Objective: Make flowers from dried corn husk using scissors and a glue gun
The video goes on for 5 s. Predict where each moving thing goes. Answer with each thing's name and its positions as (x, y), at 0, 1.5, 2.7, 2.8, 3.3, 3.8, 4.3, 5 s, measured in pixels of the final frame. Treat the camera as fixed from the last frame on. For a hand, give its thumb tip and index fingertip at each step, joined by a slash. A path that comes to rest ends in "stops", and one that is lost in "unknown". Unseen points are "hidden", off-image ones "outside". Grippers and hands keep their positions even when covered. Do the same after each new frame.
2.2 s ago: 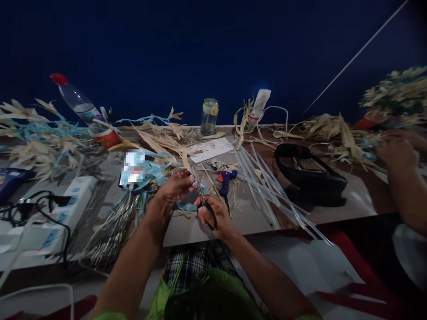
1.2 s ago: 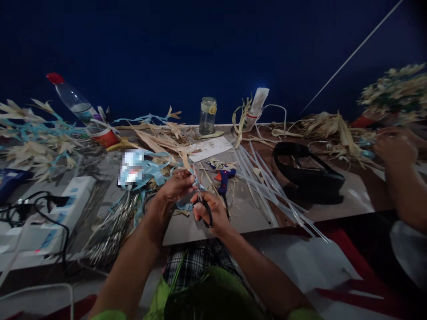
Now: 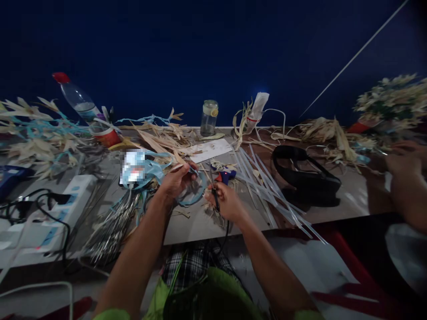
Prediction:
black-handled scissors: (214, 191) (194, 185) stops
small corn husk flower: (185, 164) (169, 158) (191, 156) (191, 155) (192, 164) (186, 150) (192, 148) (192, 147)
light blue ribbon loop: (193, 190) (182, 185) (195, 193) (194, 192) (192, 194) (192, 192) (193, 191) (195, 190)
small corn husk petal: hidden hidden (199, 160) (199, 161) (224, 134) (223, 145) hidden hidden
left hand: (188, 165)/(194, 168) (179, 159)/(182, 157) (196, 170)/(193, 170) (197, 170)/(195, 171) (198, 167)/(198, 167) (191, 162)/(190, 165) stops
right hand: (204, 196)/(208, 191) (193, 187)/(188, 183) (188, 168)/(191, 164) (190, 166)/(192, 162) (214, 138)/(217, 139) (217, 150)/(215, 141) (231, 167)/(230, 168) (236, 140)/(232, 140)

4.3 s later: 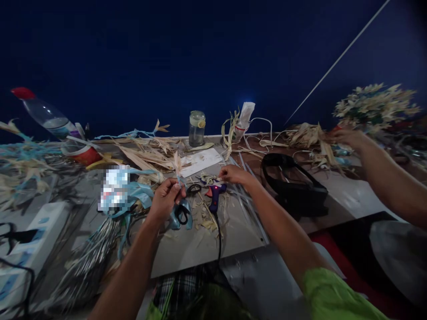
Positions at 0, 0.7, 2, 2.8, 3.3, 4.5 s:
small corn husk petal: hidden hidden (212, 157) (196, 167) (183, 173) hidden
left hand: (180, 183)/(181, 186) (181, 182)/(179, 186) (178, 183)/(177, 183) (175, 182)/(170, 181) stops
right hand: (222, 180)/(221, 180) (225, 155)/(221, 154) (206, 162)/(202, 153) (200, 173)/(196, 166) (188, 176)/(184, 174) (207, 174)/(202, 169)

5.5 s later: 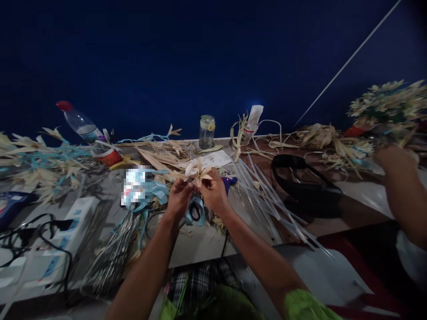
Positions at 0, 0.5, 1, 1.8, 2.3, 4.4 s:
small corn husk flower: (199, 174) (206, 180) (208, 178) (215, 151) (206, 152) (227, 134)
light blue ribbon loop: (195, 212) (195, 212) (195, 213) (195, 211) (197, 215) (190, 222)
left hand: (193, 185)/(191, 181) (197, 187)/(198, 181) (196, 185)/(193, 182) (195, 185)/(199, 183) (200, 191)/(206, 189) (210, 161)/(203, 142)
right hand: (196, 181)/(196, 181) (194, 186)/(193, 184) (193, 184)/(195, 183) (206, 158)/(213, 165) (198, 160)/(204, 167) (219, 139)/(220, 143)

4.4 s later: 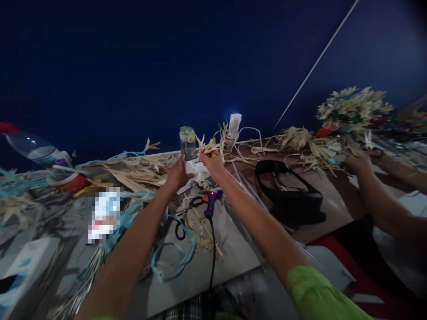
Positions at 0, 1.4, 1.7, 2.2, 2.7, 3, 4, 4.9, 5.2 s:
small corn husk flower: (207, 148) (184, 155) (190, 156) (190, 156) (188, 157) (190, 159) hidden hidden hidden
left hand: (193, 175)/(184, 156) (183, 158)/(181, 158) (179, 159)/(179, 160) (178, 162)/(180, 163) (178, 164)/(178, 162) (174, 165)/(173, 160) (126, 232)/(127, 227) (159, 201)/(158, 202) (143, 199)/(137, 187)
right hand: (199, 153)/(201, 157) (182, 161)/(183, 163) (184, 160)/(185, 162) (185, 164)/(187, 166) (187, 166)/(187, 165) (193, 166)/(195, 163) (172, 213)/(170, 206) (170, 195)/(166, 193) (154, 205)/(158, 194)

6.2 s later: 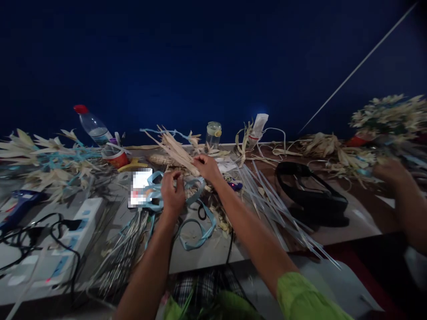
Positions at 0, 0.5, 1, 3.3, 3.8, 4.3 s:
bunch of long dried corn husks: (177, 152) (188, 151) (187, 158) (175, 215) (219, 158) (218, 158)
left hand: (181, 177)/(181, 173) (195, 171)/(193, 170) (190, 173)/(186, 174) unknown
right hand: (192, 161)/(190, 162) (199, 167)/(195, 164) (207, 167)/(201, 171) (176, 220)/(170, 216) (203, 174)/(208, 168) (204, 175)/(209, 165)

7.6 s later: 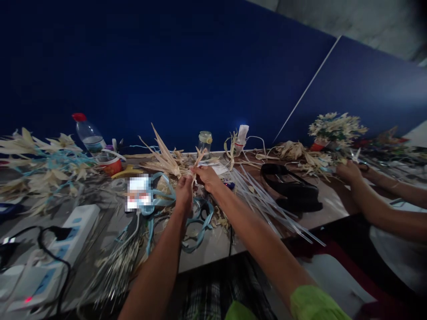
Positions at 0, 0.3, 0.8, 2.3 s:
pale corn husk strip: (195, 170) (196, 168) (196, 180) (195, 179)
right hand: (189, 165)/(197, 172) (191, 168)/(199, 175) (192, 174)/(197, 177) (204, 161)/(201, 166)

